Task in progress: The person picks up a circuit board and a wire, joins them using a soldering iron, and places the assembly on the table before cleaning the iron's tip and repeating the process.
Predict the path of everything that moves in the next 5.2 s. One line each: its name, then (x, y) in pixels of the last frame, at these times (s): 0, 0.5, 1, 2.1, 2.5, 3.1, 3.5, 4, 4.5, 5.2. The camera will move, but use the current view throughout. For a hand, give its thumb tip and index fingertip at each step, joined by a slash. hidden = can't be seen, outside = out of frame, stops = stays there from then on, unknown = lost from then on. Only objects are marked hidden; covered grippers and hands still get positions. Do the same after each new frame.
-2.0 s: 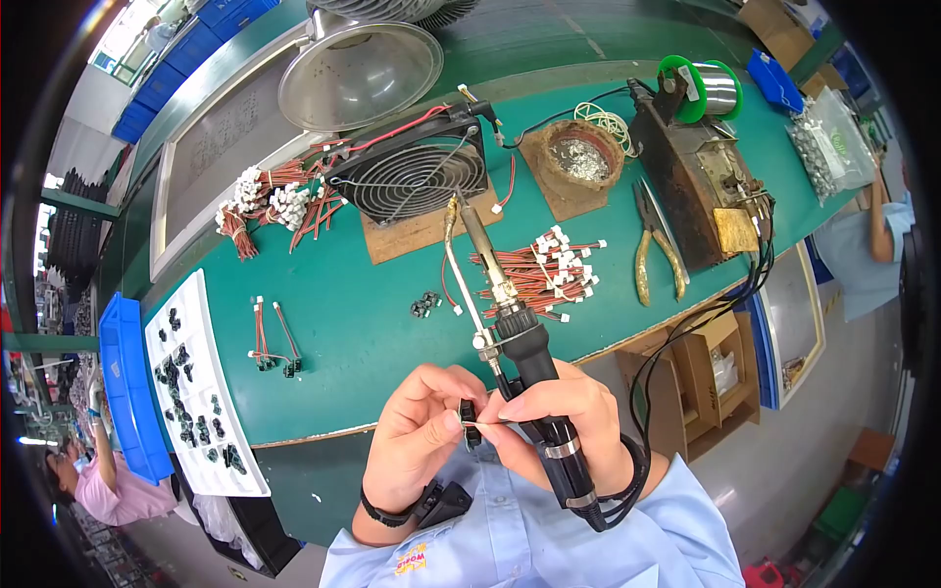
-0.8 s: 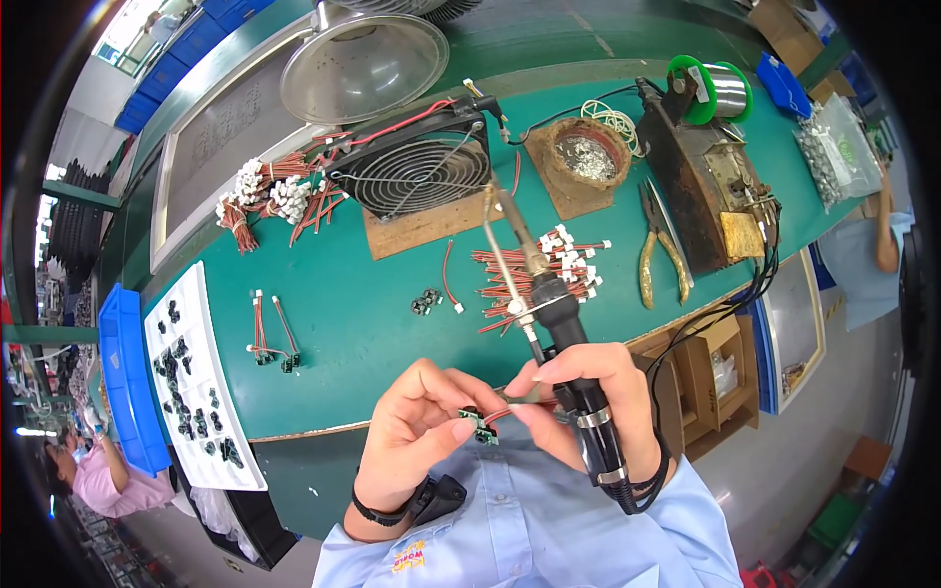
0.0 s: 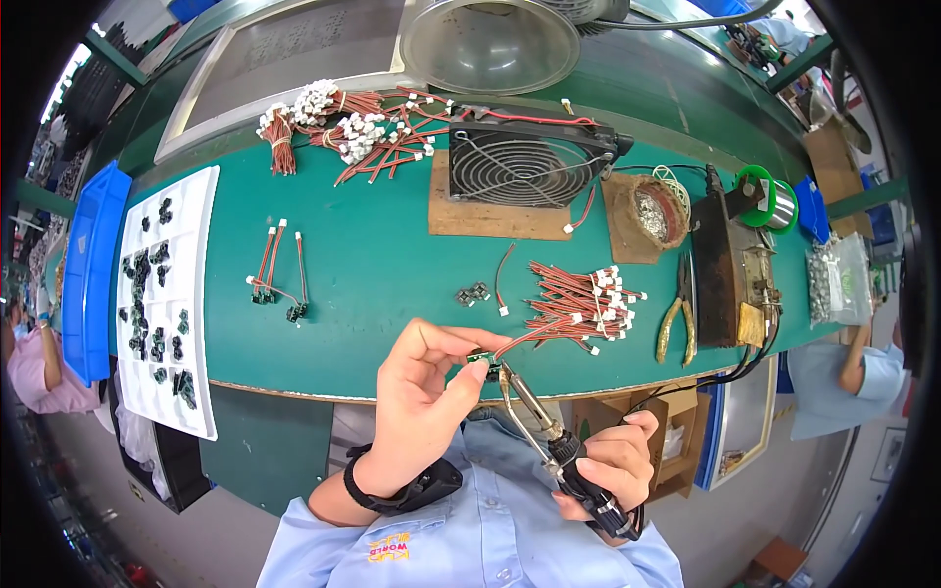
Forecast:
black soldering iron with solder feed tube: (568, 453) (567, 453) (571, 451) (569, 454) (665, 329) (602, 449) (588, 454) (600, 446) (595, 456) (603, 446)
small green circuit board: (487, 365) (488, 366) (491, 368) (489, 365) (482, 394) (485, 383) (484, 387) stops
red and black wire with white connector: (532, 335) (532, 338) (535, 341) (533, 333) (551, 377) (531, 361) (531, 363) (533, 365) stops
left hand: (482, 364)/(467, 352) (487, 369)/(472, 357) (491, 370)/(476, 358) (488, 368)/(474, 357) (468, 381)/(465, 369) (482, 377)/(468, 369) (478, 381)/(464, 372) (480, 382)/(465, 370) stops
right hand: (544, 492)/(570, 467) (545, 496)/(573, 462) (548, 495)/(577, 458) (549, 498)/(579, 460) (648, 316)/(675, 292) (613, 508)/(617, 457) (587, 504)/(587, 464) (599, 500)/(601, 455) (598, 508)/(599, 466) (596, 500)/(606, 454)

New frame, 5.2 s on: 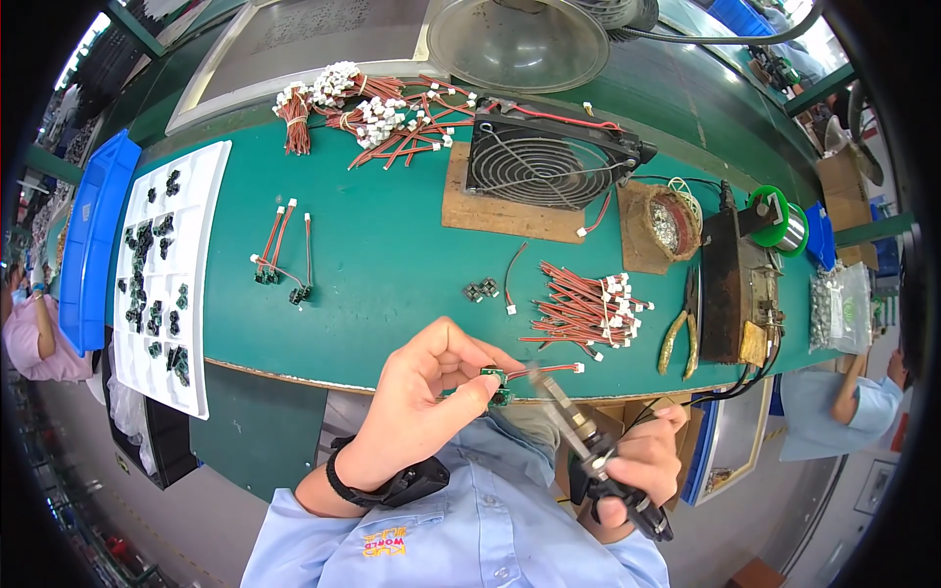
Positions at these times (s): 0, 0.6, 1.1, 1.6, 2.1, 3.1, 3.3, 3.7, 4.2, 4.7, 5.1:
black soldering iron with solder feed tube: (603, 453) (681, 340) (573, 333) (667, 332) (642, 389) (616, 385) (642, 379) (622, 385) (603, 386) stops
small green circuit board: (497, 387) (473, 384) (401, 357) (437, 369) (521, 426) (528, 431) (500, 409) (515, 412) stops
red and black wire with white connector: (547, 369) (529, 368) (451, 325) (473, 359) (548, 424) (543, 390) (542, 383) (560, 396) (539, 407) stops
red and black wire with white connector: hidden hidden hidden (609, 324) (559, 394) (563, 424) (591, 416) (580, 430) (563, 445) (567, 447) (572, 448)
left hand: (491, 383)/(478, 370) (469, 377)/(458, 365) (393, 351)/(380, 341) (433, 359)/(431, 340) (520, 409)/(524, 408) (512, 426)/(529, 415) (497, 405)/(504, 390) (509, 414)/(507, 380) (496, 405)/(516, 387) stops
right hand: (592, 507)/(606, 462) (644, 344)/(664, 329) (552, 370)/(554, 348) (594, 343)/(643, 344) (562, 411)/(599, 430) (547, 417)/(600, 413) (561, 415)/(625, 400) (548, 430)/(614, 398) (520, 443)/(594, 424) (527, 445)/(596, 427) (533, 447)/(601, 429)

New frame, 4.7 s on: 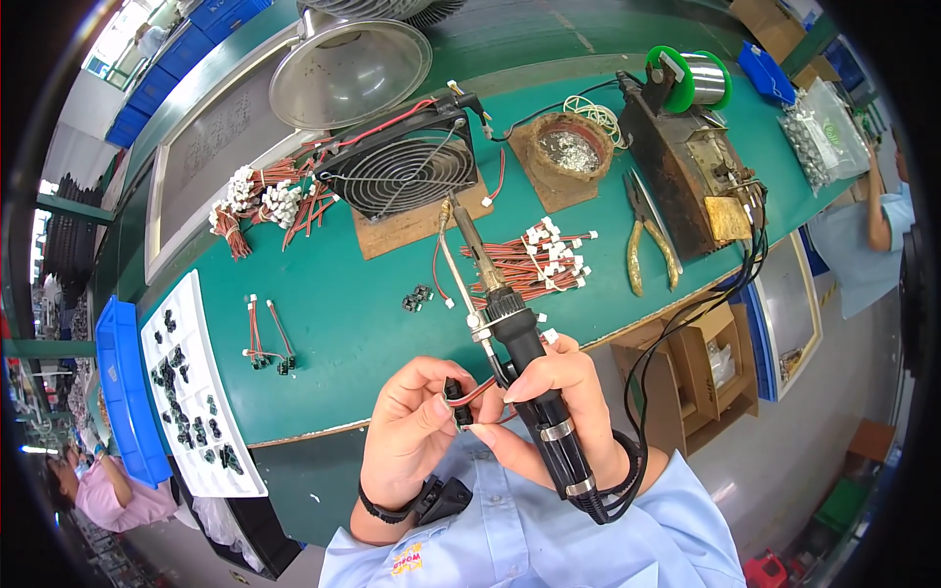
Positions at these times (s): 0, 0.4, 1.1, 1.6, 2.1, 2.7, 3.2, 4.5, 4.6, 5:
black soldering iron with solder feed tube: (522, 347) (523, 346) (519, 343) (518, 343) (518, 343) (513, 343) (516, 340) (585, 316) (616, 310) (551, 414)
small green circuit board: (459, 403) (460, 401) (458, 398) (458, 399) (458, 399) (457, 400) (461, 405) (431, 373) (411, 356) (396, 346)
red and black wire with white connector: (482, 388) (483, 386) (480, 384) (480, 385) (481, 384) (480, 386) (485, 389) (457, 331) (436, 316) (402, 309)
red and black wire with white connector: (509, 417) (511, 417) (507, 413) (506, 415) (509, 410) (509, 409) (511, 408) (503, 350) (477, 334) (452, 322)
left hand: (437, 401)/(454, 373) (440, 401)/(455, 371) (436, 397)/(455, 369) (440, 399)/(454, 369) (439, 401)/(450, 373) (438, 403)/(447, 374) (448, 409)/(457, 383) (428, 370)/(435, 365) (404, 350)/(410, 348) (393, 345)/(394, 342)
right hand: (481, 426)/(513, 391) (485, 426)/(516, 392) (477, 429)/(510, 388) (480, 427)/(510, 386) (484, 420)/(504, 379) (485, 422)/(502, 375) (493, 423)/(504, 373) (519, 376)/(557, 327) (537, 393)/(589, 329) (547, 470)/(559, 417)

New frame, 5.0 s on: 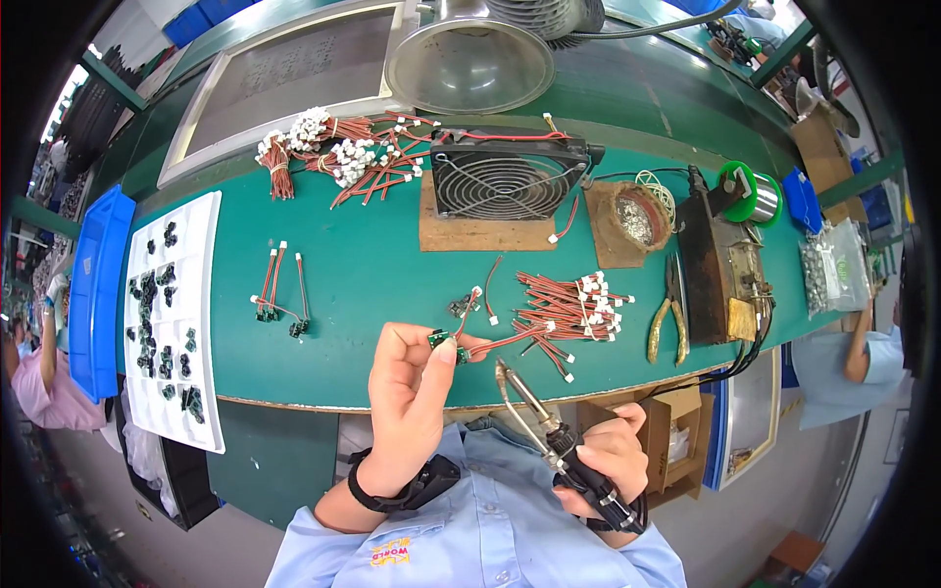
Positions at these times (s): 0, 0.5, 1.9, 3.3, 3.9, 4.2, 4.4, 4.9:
black soldering iron with solder feed tube: (565, 445) (557, 448) (555, 453) (696, 361) (732, 418) (729, 436) (715, 429) (711, 403)
small green circuit board: (448, 347) (456, 356) (466, 359) (331, 328) (300, 318) stops
red and black wire with white connector: (466, 313) (473, 321) (476, 321) (363, 295) (332, 290) stops
red and black wire with white connector: (512, 340) (513, 348) (520, 342) (378, 312) (336, 297) stops
left hand: (447, 345)/(447, 342) (458, 358)/(451, 353) (468, 362)/(455, 358) (328, 329)/(333, 320) (281, 316)/(274, 298) stops
right hand: (545, 495)/(576, 449) (544, 481)/(561, 450) (542, 494)/(566, 461) (700, 408)/(702, 369) (740, 444)/(739, 422) (721, 442)/(738, 429) (697, 437)/(723, 427) (720, 426)/(713, 401)

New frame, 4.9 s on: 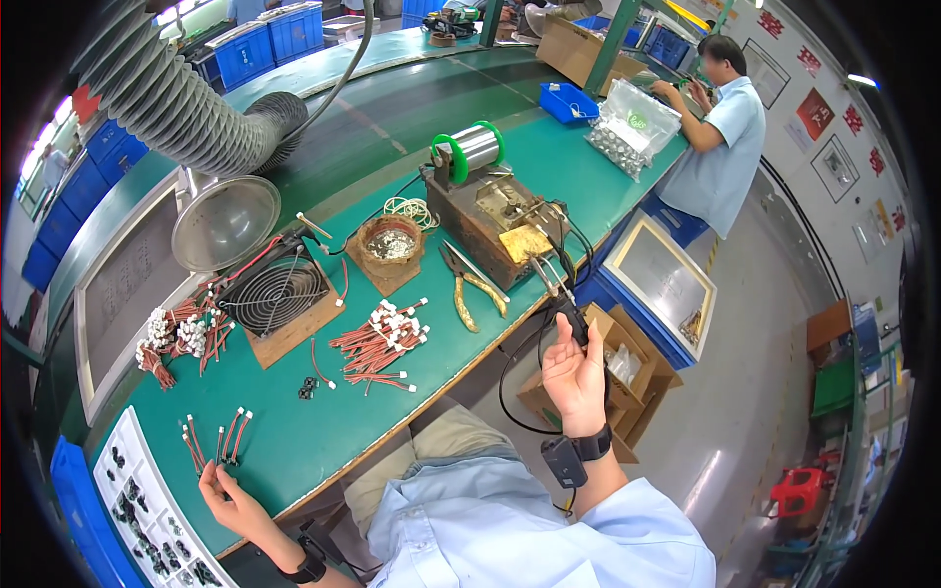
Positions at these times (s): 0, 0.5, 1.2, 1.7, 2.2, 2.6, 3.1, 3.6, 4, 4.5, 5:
black soldering iron with solder feed tube: (572, 316) (592, 345) (527, 383) (366, 398) (287, 383) (365, 391) (436, 411) (451, 417) (458, 413) (457, 423) (452, 417)
metal tweezers: hidden hidden (473, 266) (473, 266) (473, 266) (473, 266) (446, 254) (463, 296) (479, 337) (483, 332) (473, 275)
left hand: (218, 468)/(211, 462) (216, 470)/(210, 464) (294, 470)/(293, 461) (394, 420)/(395, 388) (327, 401)/(312, 374) (416, 412)/(391, 393) (462, 449)/(438, 434) (470, 453)/(449, 438) (476, 454)/(448, 443) (473, 460)/(451, 446) (463, 455)/(457, 433)
right hand: (597, 324)/(574, 313) (620, 355)/(598, 340) (555, 408)/(533, 378) (404, 453)/(411, 392) (604, 449)/(564, 530) (492, 338)/(481, 340) (467, 272)/(468, 270) (474, 259)/(469, 248) (498, 342)/(492, 335) (493, 335)/(497, 332) (504, 305)/(486, 276)

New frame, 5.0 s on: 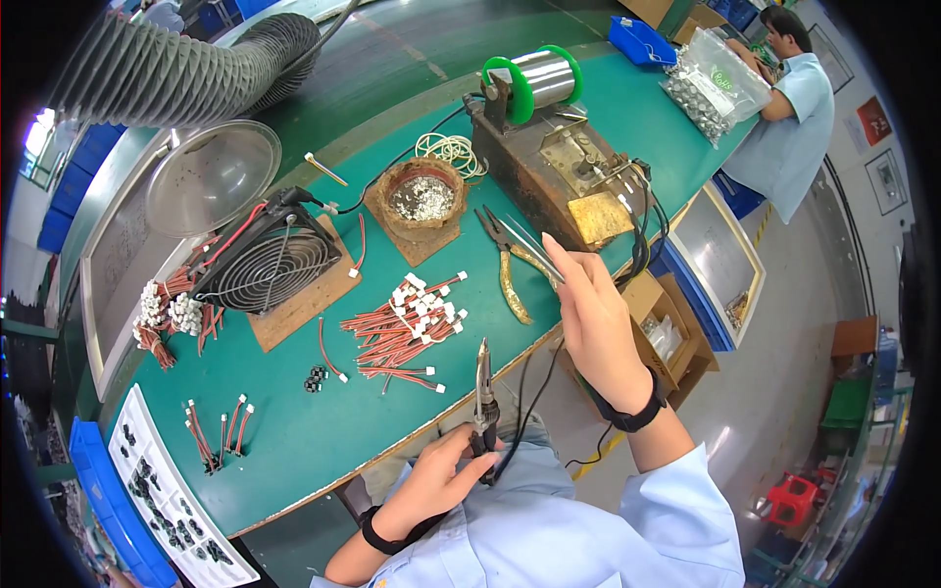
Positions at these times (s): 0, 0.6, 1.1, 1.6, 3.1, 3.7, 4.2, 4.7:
black soldering iron with solder feed tube: (485, 412) (427, 418) (515, 410) (514, 366) (429, 398) (471, 369) (490, 357) (491, 395)
red and black wire with white connector: (324, 348) (324, 348) (324, 348) (324, 348) (403, 443) (440, 418) hidden hidden
small green circuit board: hidden hidden (307, 388) (307, 388) (307, 388) (309, 392) (320, 412) (332, 430)
left hand: (494, 458)/(489, 429) (466, 463)/(472, 420) (534, 445)/(541, 417) (368, 411)/(352, 383) (395, 456)/(385, 449) (324, 410)/(317, 388) (345, 428)/(341, 403) (349, 425)/(335, 417)
right hand: (566, 292)/(549, 255) (560, 500)/(541, 495) (511, 472)/(525, 391) (499, 401)/(512, 371) (412, 448)/(408, 431) (444, 428)/(460, 400) (469, 401)/(486, 364) (459, 427)/(477, 392)

